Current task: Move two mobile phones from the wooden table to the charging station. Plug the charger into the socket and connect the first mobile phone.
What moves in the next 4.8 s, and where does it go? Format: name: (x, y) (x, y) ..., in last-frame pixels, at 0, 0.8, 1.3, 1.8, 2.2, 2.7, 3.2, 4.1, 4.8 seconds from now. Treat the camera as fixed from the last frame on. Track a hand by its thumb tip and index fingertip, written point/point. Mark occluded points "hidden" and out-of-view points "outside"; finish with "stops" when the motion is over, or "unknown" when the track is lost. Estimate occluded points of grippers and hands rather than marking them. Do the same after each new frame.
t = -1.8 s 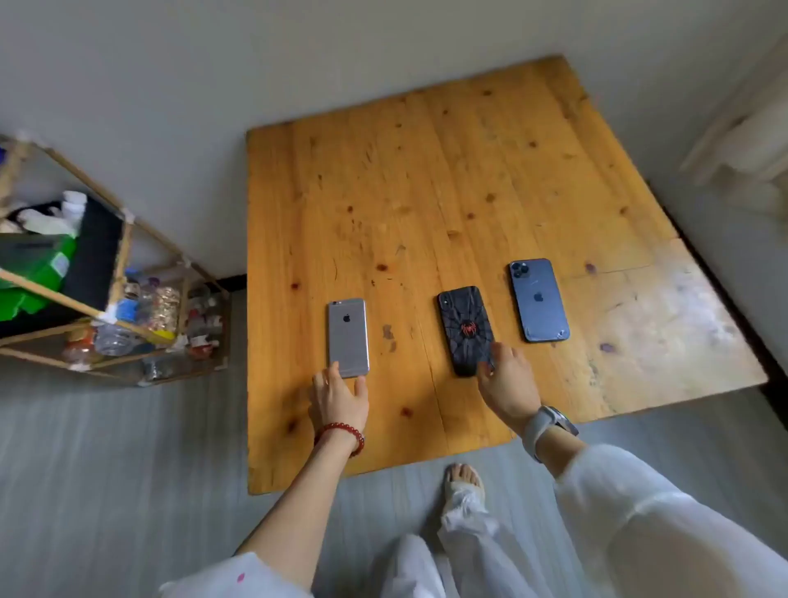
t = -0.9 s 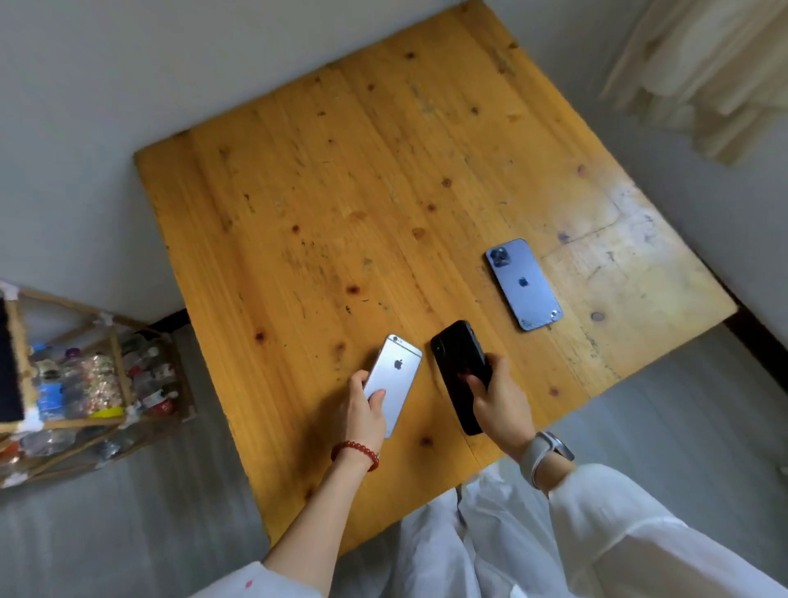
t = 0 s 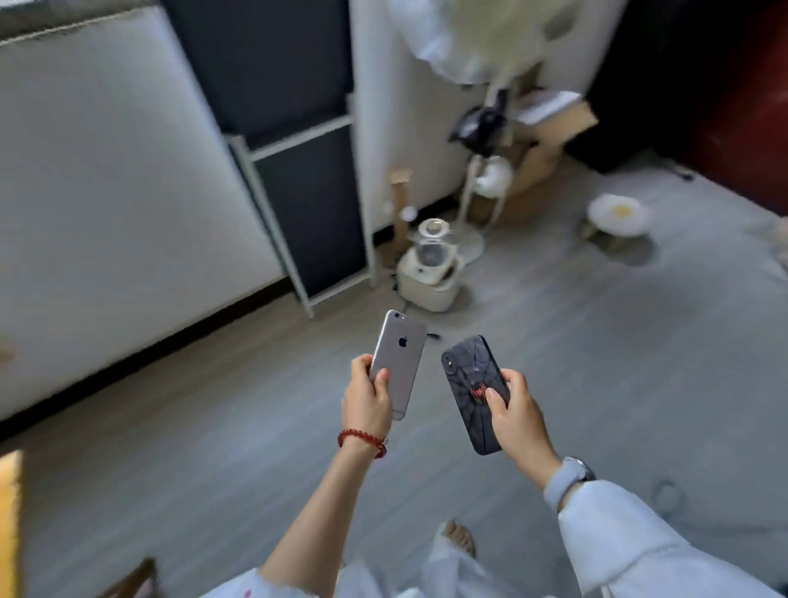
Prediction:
silver iPhone: (399, 361) outside outside outside outside outside stops
black phone with red spider case: (478, 393) outside outside outside outside outside outside stops
left hand: (381, 368)/(377, 362) outside outside outside outside outside outside outside outside
right hand: (489, 389)/(495, 373) outside outside outside outside outside outside outside outside

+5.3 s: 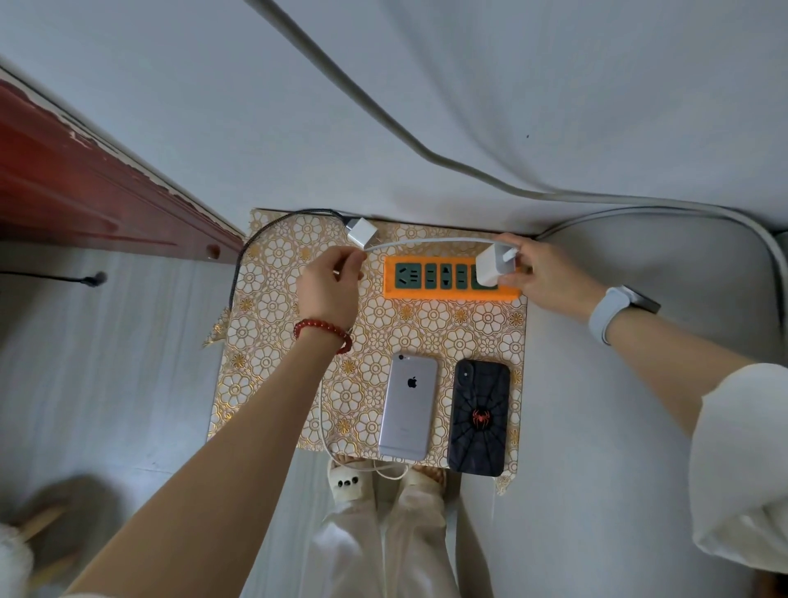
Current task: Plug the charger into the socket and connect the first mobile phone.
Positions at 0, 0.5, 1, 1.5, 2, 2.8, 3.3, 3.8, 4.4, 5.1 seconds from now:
white charger with orange marking and cable: (495, 264) (485, 273) (480, 272) (482, 270) (478, 288) (476, 290) (475, 295) (481, 294) (486, 300) (490, 295)
left hand: (356, 249)/(364, 254) (342, 252)/(350, 254) (343, 253)/(350, 256) (349, 372)/(351, 370) (346, 350)/(362, 355) (226, 368)/(237, 374) (360, 501)/(382, 484) (376, 492)/(392, 452) (367, 487)/(373, 440) (352, 491)/(373, 421)
right hand: (498, 280)/(488, 237) (479, 279)/(478, 242) (483, 268)/(473, 251) (475, 363)/(477, 336) (395, 526)/(377, 546) (413, 562)/(405, 587) (425, 502)/(407, 527) (432, 506)/(410, 531) (454, 519)/(440, 574) (497, 518)/(472, 526)

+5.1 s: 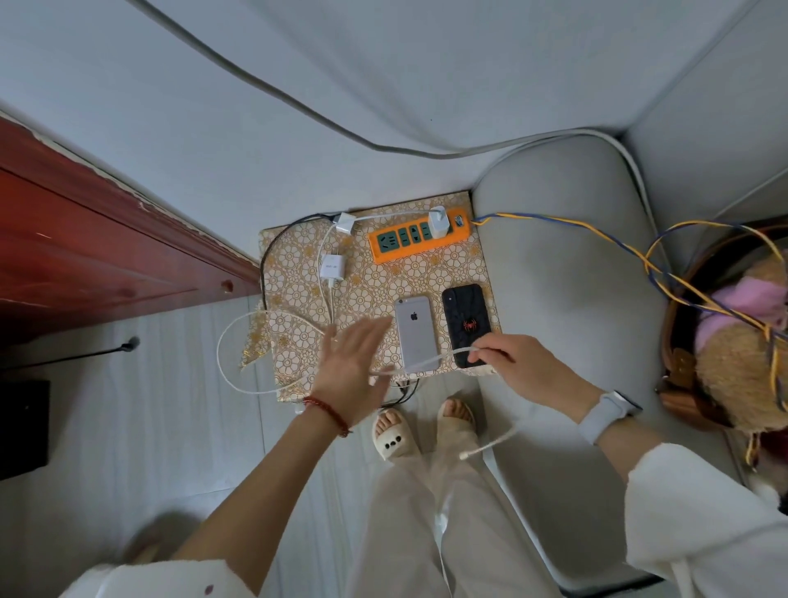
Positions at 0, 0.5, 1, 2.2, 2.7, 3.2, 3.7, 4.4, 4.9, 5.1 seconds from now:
black phone with red spider case: (468, 324) (468, 324) (468, 324) (462, 326) (420, 330) (387, 311) (392, 303) (411, 308) (436, 311) (449, 317)
left hand: (390, 365)/(390, 319) (338, 353)/(349, 335) (331, 415)/(360, 396) (449, 334)/(453, 329) (406, 342)/(409, 331) (378, 326)/(384, 314) (384, 317)/(389, 306) (401, 328)/(403, 317) (423, 332)/(424, 320) (434, 334)/(431, 321)
right hand: (480, 347)/(468, 360) (520, 336)/(522, 340) (553, 261)/(555, 262) (488, 319)/(480, 319) (468, 336)/(451, 335) (435, 349)/(430, 362) (432, 344)/(426, 358) (445, 353)/(447, 377) (465, 359)/(465, 383) (485, 346)/(478, 355)

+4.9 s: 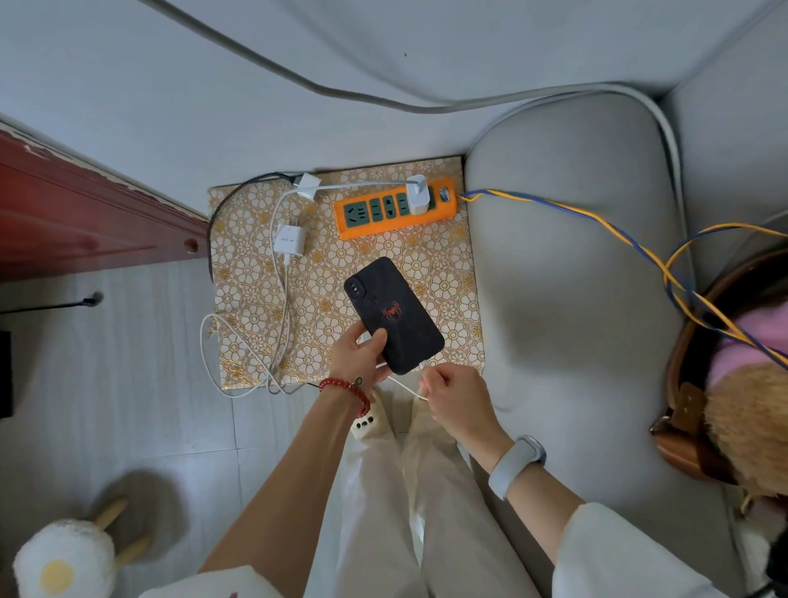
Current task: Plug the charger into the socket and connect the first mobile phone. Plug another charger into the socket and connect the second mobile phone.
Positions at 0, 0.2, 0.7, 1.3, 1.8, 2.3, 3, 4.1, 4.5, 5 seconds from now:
black phone with red spider case: (394, 314) (412, 320) (448, 315) (433, 322) stops
white charger with orange marking and cable: (417, 195) (417, 194) (417, 194) (417, 194) (401, 190) (406, 194) (412, 195) stops
white charger with grey lettering and cable: (289, 240) (289, 240) (289, 240) (289, 240) (289, 240) (289, 240) (289, 240) (314, 287) (332, 257) (392, 184)
left hand: (384, 331)/(386, 317) (398, 333)/(398, 316) (421, 336)/(424, 316) (290, 254)/(259, 220) (245, 245)/(257, 240) (299, 377)/(303, 374) (351, 426)/(354, 406) (274, 298)/(286, 295) (282, 264)/(290, 263) (272, 228)/(286, 236)
right hand: (429, 369)/(425, 399) (455, 355)/(447, 363) (470, 346)/(455, 304) (394, 299)/(386, 278) (318, 217)/(298, 189) (386, 326)/(400, 333) (454, 367)/(447, 362) (321, 292)/(292, 256) (320, 260)/(314, 245) (381, 176)/(383, 154)

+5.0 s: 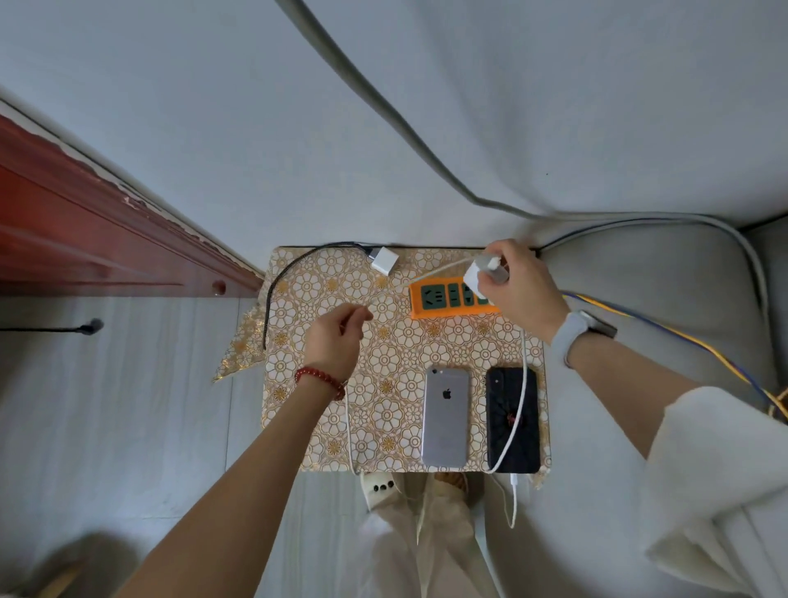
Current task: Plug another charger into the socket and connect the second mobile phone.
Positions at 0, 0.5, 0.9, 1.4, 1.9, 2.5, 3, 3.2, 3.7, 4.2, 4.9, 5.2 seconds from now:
white charger with grey lettering and cable: (483, 276) (477, 283) (477, 285) (477, 289) (471, 290) (473, 290) (477, 296) (481, 301) (491, 313) (489, 310) (481, 301) (473, 290)
left hand: (360, 309)/(373, 317) (365, 266)/(377, 272) (367, 264)/(379, 271) (378, 260)/(389, 268) (370, 259)/(382, 266) (386, 369)/(387, 364) (393, 421)/(406, 431) (356, 362)/(377, 366) (457, 526)/(473, 533) (389, 493)/(406, 501) (367, 520)/(347, 493) (408, 453)/(401, 423)
right hand: (483, 273)/(484, 250) (476, 281)/(485, 273) (469, 289)/(489, 270) (496, 276)/(500, 280) (477, 283)/(484, 282) (508, 342)/(502, 321) (432, 519)/(418, 478) (441, 511)/(430, 513) (514, 437)/(494, 448) (476, 517)/(468, 521) (492, 464)/(483, 480) (467, 429)/(458, 437)

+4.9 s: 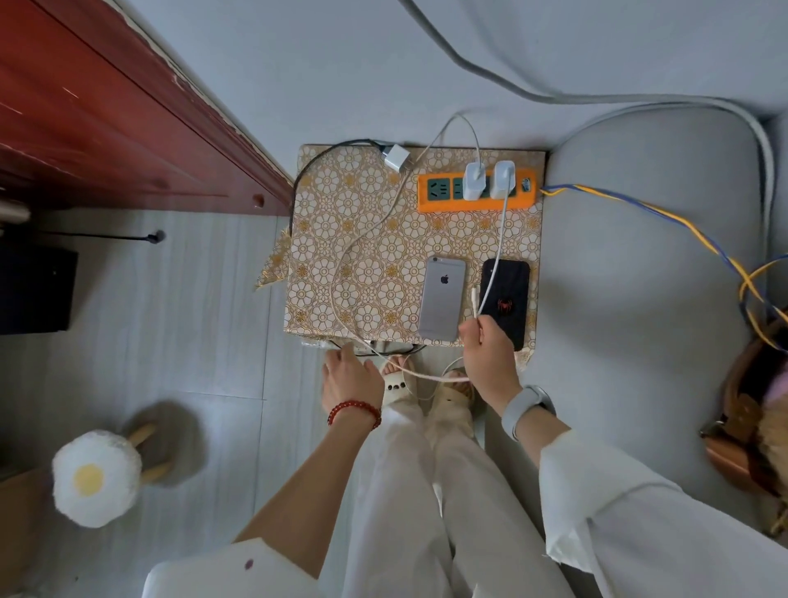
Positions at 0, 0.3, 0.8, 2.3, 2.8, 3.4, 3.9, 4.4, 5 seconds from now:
silver iPhone: (442, 298) (442, 298) (426, 304) (380, 268) (385, 269) (430, 290) (449, 310) stops
left hand: (364, 361)/(351, 344) (404, 320)/(401, 298) (420, 314)/(418, 306) (371, 275)/(375, 271) (376, 279)/(375, 271) (413, 293)/(415, 282) (425, 294)/(423, 287) (375, 239)/(381, 237) (442, 412)/(452, 415)
right hand: (470, 321)/(461, 334) (455, 302)/(449, 312) (453, 302)/(439, 308) (407, 312)/(391, 328) (405, 314)/(392, 334) (481, 279)/(498, 277) (493, 277)/(485, 285) (489, 271)/(494, 260) (542, 290)/(528, 282)

